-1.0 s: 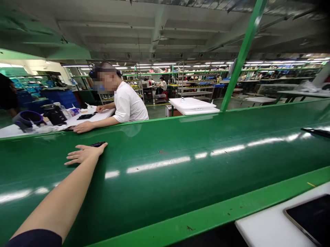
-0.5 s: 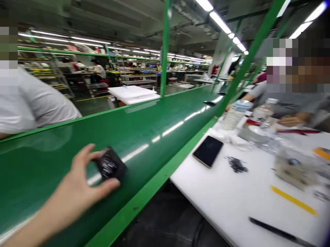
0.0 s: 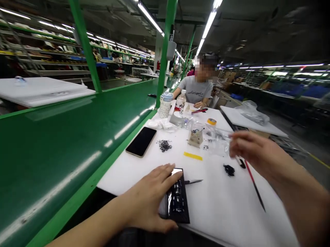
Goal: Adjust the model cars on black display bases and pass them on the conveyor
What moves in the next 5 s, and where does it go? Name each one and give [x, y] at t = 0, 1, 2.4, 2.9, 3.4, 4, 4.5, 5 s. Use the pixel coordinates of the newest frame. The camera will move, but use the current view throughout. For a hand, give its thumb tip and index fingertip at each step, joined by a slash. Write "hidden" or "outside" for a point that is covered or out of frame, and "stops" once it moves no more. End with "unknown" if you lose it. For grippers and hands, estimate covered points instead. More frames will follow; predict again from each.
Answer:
model car on black display base: [177, 196] [173, 184] [171, 185] [174, 182] [174, 182] [172, 187] [168, 187] [178, 181]
thin needle tool: [229, 135] [221, 122] hidden [203, 180] [210, 173] [202, 124] [224, 133] [224, 133]
left hand: [175, 236]/[179, 172] [170, 223]/[167, 159] [173, 224]/[170, 160] [168, 220]/[169, 161] [169, 219]/[169, 161] [172, 228]/[171, 165] [170, 225]/[170, 164] [164, 206]/[167, 163]
right hand: [231, 146]/[226, 144] [225, 115]/[218, 121] unknown

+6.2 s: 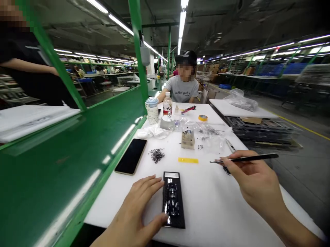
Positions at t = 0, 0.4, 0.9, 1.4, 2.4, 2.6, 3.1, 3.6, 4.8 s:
model car on black display base: [173, 199] [159, 206] [159, 206] [159, 206] [159, 206] [159, 206] [159, 206] [159, 206] [171, 198]
black tweezers: [245, 158] [166, 163] [165, 166] [168, 175] [164, 199] [165, 204] [165, 204] [198, 198] [198, 174]
left hand: [161, 216]/[163, 183] [143, 175]/[148, 182] [146, 177]/[150, 186] [145, 179]/[147, 188] [144, 178]/[147, 188] [144, 178]/[147, 187] [144, 178]/[146, 188] [150, 182]/[156, 185] [182, 230]/[167, 174]
right hand: [223, 160]/[230, 158] [154, 168]/[162, 166] [152, 169]/[161, 167] [158, 177]/[157, 177] [158, 194]/[147, 200] [159, 196]/[149, 202] [158, 199]/[148, 202] [186, 185]/[179, 188] [195, 169]/[191, 172]

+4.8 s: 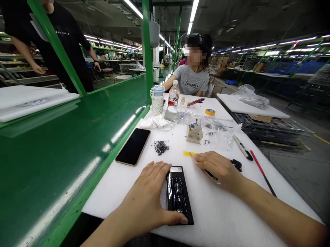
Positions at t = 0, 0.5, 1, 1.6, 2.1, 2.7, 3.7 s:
black tweezers: [206, 170] [214, 214] [209, 218] [209, 219] [209, 220] [210, 220] [185, 143]
left hand: [188, 227]/[171, 167] [189, 223]/[168, 164] [189, 222]/[169, 163] [190, 223]/[169, 164] [190, 221]/[169, 164] [190, 220]/[169, 163] [188, 226]/[172, 167]
right hand: [202, 165]/[198, 167] [206, 205]/[203, 211] [203, 211]/[197, 210] [203, 213]/[196, 211] [204, 217]/[195, 213] [206, 214]/[196, 213] [175, 147]/[180, 144]

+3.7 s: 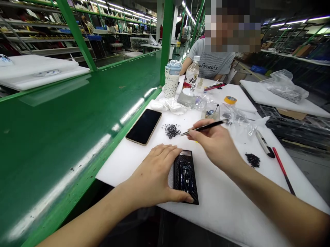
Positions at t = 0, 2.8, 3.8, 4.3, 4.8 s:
black tweezers: [203, 128] [195, 144] [198, 138] [194, 141] [195, 140]
left hand: [195, 207]/[183, 151] [175, 154]/[172, 159] [173, 147]/[171, 156] [171, 149]/[173, 159] [171, 149]/[173, 159]
right hand: [190, 131]/[196, 129] [177, 143]/[180, 139] [179, 143]/[187, 142] [180, 143]/[187, 141] [182, 144]/[187, 142]

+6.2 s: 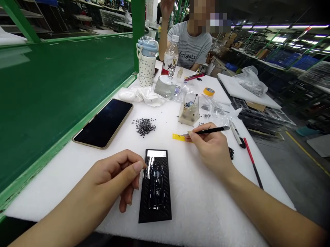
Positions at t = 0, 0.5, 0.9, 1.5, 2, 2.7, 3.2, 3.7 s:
black tweezers: [206, 131] [208, 132] [211, 163] [199, 178] [200, 179] [198, 178] stops
left hand: [146, 161]/[144, 172] [146, 162]/[144, 174] [150, 169]/[144, 179] [150, 182]/[149, 192] [153, 180]/[148, 190] [152, 182]/[148, 189] [151, 185]/[148, 189] [154, 180]/[147, 188]
right hand: [189, 130]/[195, 131] [188, 130]/[195, 131] [182, 160]/[189, 160] [169, 178]/[172, 180] [169, 179]/[171, 178] [169, 181]/[171, 181] [169, 178]/[171, 178] [170, 180]/[172, 176]

